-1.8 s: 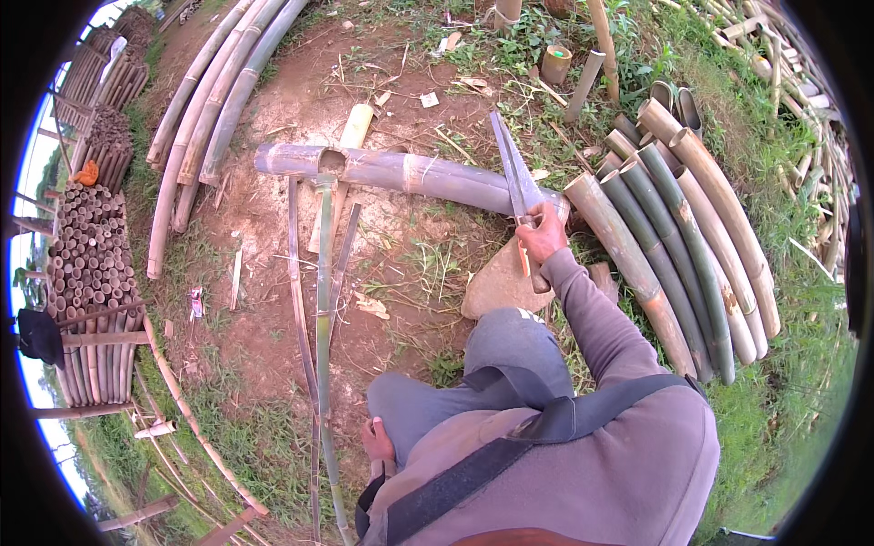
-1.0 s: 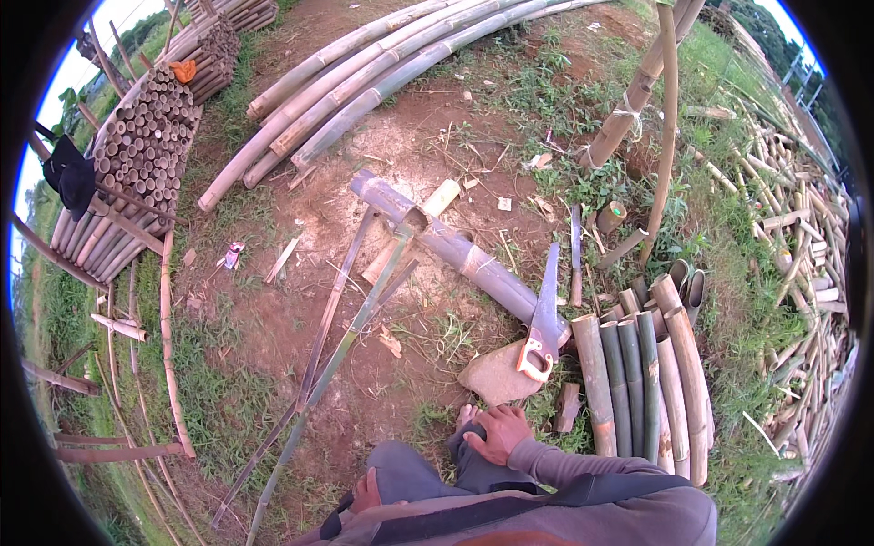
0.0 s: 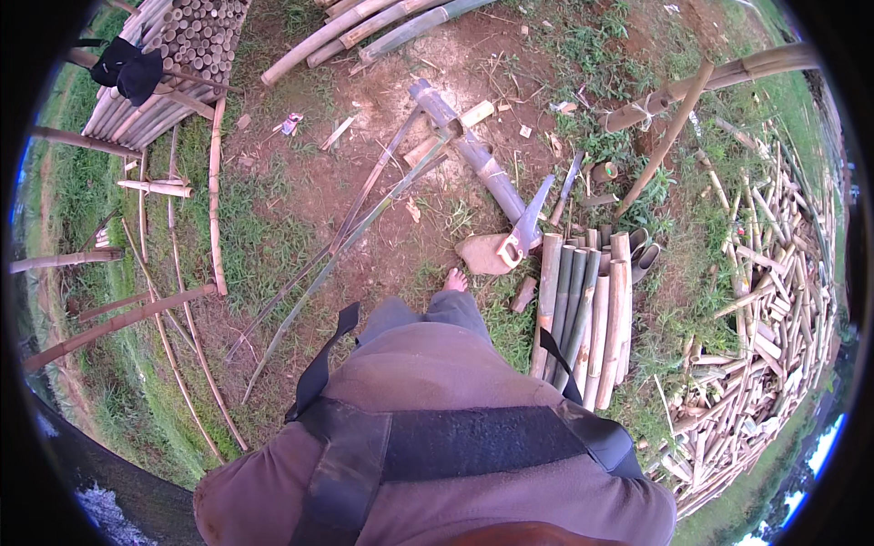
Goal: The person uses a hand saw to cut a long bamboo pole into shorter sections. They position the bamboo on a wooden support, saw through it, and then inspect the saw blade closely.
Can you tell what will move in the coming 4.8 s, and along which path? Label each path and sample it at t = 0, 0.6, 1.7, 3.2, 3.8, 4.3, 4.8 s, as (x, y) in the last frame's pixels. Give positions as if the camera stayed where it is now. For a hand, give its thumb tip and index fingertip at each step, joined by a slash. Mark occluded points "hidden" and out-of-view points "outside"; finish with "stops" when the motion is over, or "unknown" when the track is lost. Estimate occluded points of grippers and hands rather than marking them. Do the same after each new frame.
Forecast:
green bamboo strip: (341, 253) (341, 253) (341, 253) (341, 253) (341, 253) (341, 253) (362, 227)
left hand: (393, 299)/(383, 285) (399, 243)/(395, 238) (444, 199)/(439, 207) (495, 163)/(494, 144) (485, 218)/(482, 191) (460, 266)/(456, 233) (400, 200)/(383, 193)
right hand: (554, 383)/(556, 383) (557, 313)/(558, 317) (581, 204)/(583, 213) (520, 173)/(512, 162) (519, 165)/(512, 152) (460, 182)/(448, 176) (452, 142)/(443, 134)

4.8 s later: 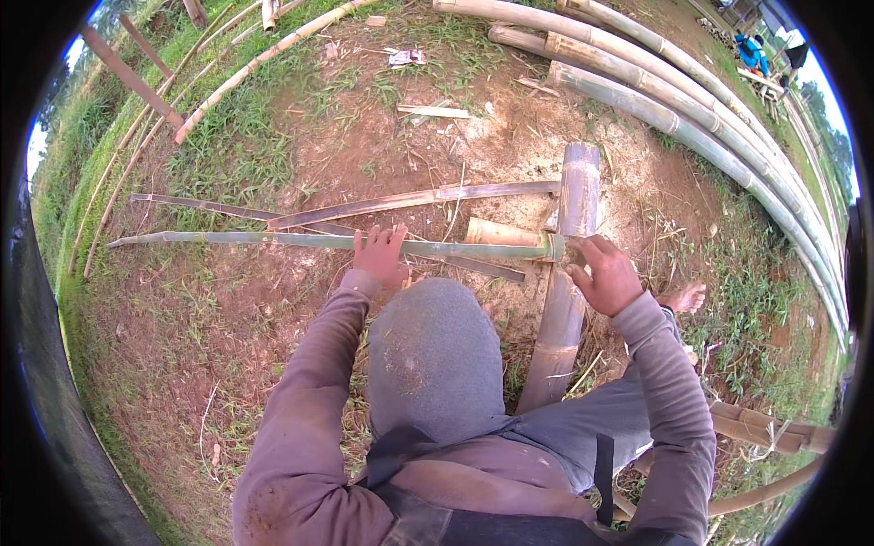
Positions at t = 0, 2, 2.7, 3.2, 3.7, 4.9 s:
green bamboo strip: (335, 242) (453, 274) (370, 294) (298, 299) stops
brown bamboo strip with hooked end: (410, 199) (410, 199) (410, 199) (410, 199) (420, 183) (280, 214)
thin dark bamboo strip: (321, 225) (321, 225) (321, 225) (358, 217) (357, 191) (204, 260)
left hand: (408, 265)/(399, 230) (648, 494)/(680, 471) (427, 281)/(419, 282) (396, 261)/(404, 240) (388, 215)/(399, 177) (357, 223)/(358, 217)
right hand: (572, 271)/(574, 244) (621, 367)/(623, 361) (630, 367)/(633, 358) (631, 370)/(635, 361) (631, 370)/(636, 362) (544, 274)/(552, 228)

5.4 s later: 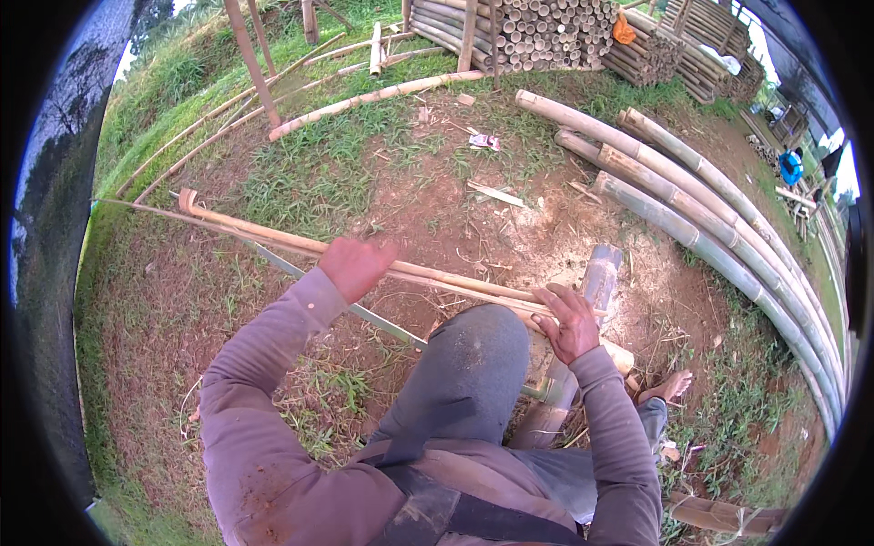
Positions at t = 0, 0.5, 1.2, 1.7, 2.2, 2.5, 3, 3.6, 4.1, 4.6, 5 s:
long grey-green bamboo pole: (737, 273) (737, 273) (737, 273) (737, 273) (737, 273) (737, 273) (737, 273) (737, 273) (737, 273) (713, 257) (701, 286)
brown bamboo strip with hooked end: (389, 263) (245, 382) (351, 381) (325, 397) hidden hidden hidden hidden hidden hidden hidden
thin dark bamboo strip: (389, 274) (271, 371) hidden hidden hidden hidden hidden hidden hidden hidden hidden
left hand: (378, 260)/(378, 256) (229, 394)/(219, 383) (341, 411)/(329, 383) (301, 380)/(296, 371) (409, 316)/(415, 307) (428, 320)/(437, 314) (484, 264)/(497, 257) (515, 301)/(526, 288) (571, 213)/(558, 208) (593, 166)/(584, 171) (572, 189)/(566, 205)
right hand: (536, 319)/(541, 291) (583, 369)/(594, 359) (570, 388)/(575, 386) (566, 384)/(569, 386) (567, 379)/(565, 384) (570, 385)/(567, 389) (569, 387)/(567, 390) (570, 381)/(570, 383) (574, 370)/(572, 369) (561, 389)/(557, 386) (556, 384)/(552, 384)

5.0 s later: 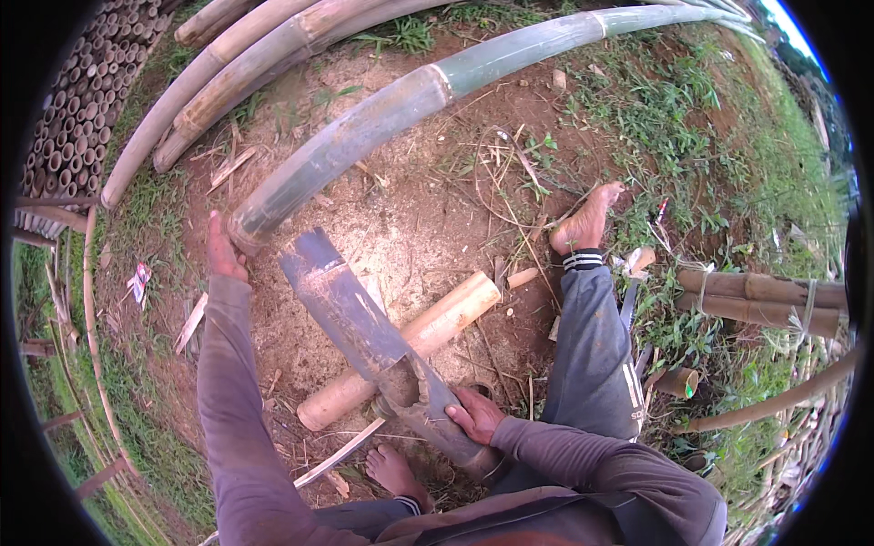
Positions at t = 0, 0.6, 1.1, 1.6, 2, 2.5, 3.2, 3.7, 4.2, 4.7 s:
hand saw with orange handle: (628, 307) (628, 307) (628, 307) (628, 307) (628, 307) (628, 307) (628, 307) (628, 307) (617, 362) (668, 427)
long grey-green bamboo pole: (478, 66) (590, 104) (595, 184) (569, 194) (567, 158) (553, 166) (573, 184) (567, 172) (525, 263) (538, 253)
left hand: (209, 209)/(235, 211) (219, 283)/(235, 270) (303, 348)/(290, 318) (351, 395)/(304, 334) (331, 364)/(303, 320) (279, 331)/(290, 311) (311, 339)/(284, 274) (324, 375)/(299, 311) (307, 415)/(276, 357) (307, 400)/(269, 340)
right hand: (447, 409)/(447, 390) (438, 393)/(440, 378) (476, 341)/(473, 333) (511, 293)/(500, 280) (495, 245)/(490, 236) (613, 362)/(620, 354) (580, 410)/(590, 401) (581, 366)/(589, 357) (587, 405)/(593, 402) (613, 489)/(631, 472)

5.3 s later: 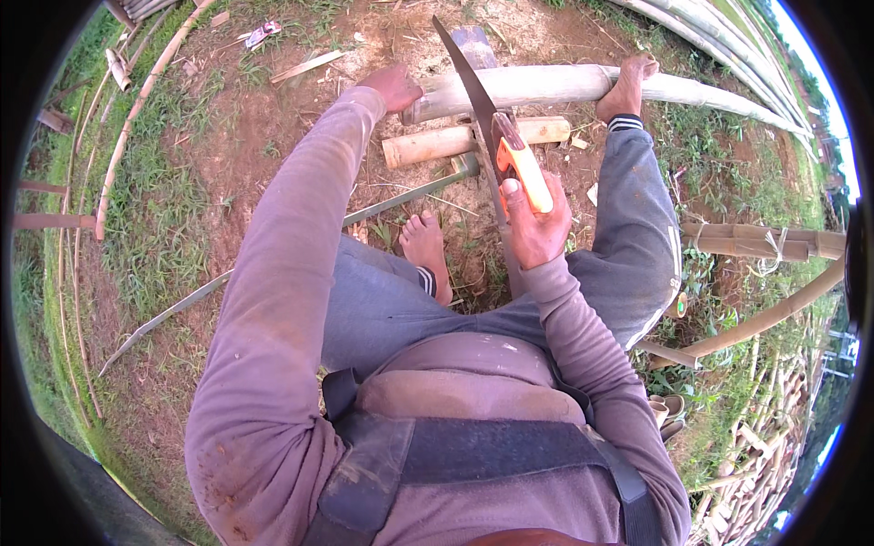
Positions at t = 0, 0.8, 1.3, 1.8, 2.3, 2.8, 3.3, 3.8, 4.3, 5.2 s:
hand saw with orange handle: (492, 123) (493, 97) (496, 134) (484, 97) (473, 72) (474, 82) (482, 86) (476, 65) (476, 79) (484, 118)
left hand: (418, 94)/(403, 79) (459, 81)/(426, 95) (460, 86)/(427, 97) (457, 89)/(429, 88) (442, 126)/(432, 87) stops
right hand: (507, 183)/(520, 174) (510, 178)/(528, 150) (527, 249)/(545, 217) (511, 173)/(523, 151) (501, 135)/(511, 118) (503, 158)/(515, 142) (512, 155)/(521, 151) (496, 103)/(501, 109) (506, 143)/(512, 145) (528, 230)/(534, 226)

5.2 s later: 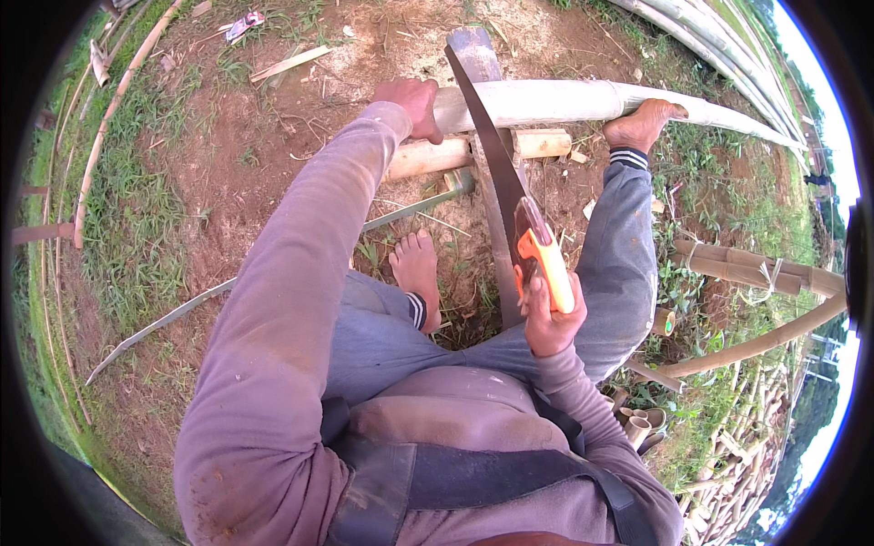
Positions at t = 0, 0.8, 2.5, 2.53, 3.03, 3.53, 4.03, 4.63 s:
hand saw with orange handle: (509, 184) (504, 163) (511, 183) (505, 163) (501, 150) (496, 151) (490, 123) (483, 103)
right hand: (528, 269)/(534, 263) (525, 239)/(531, 235) (530, 259)/(537, 258) (521, 222)/(529, 223) (525, 213)/(540, 183) (520, 226)/(536, 197) (515, 189)/(527, 164) (503, 164)/(517, 139)

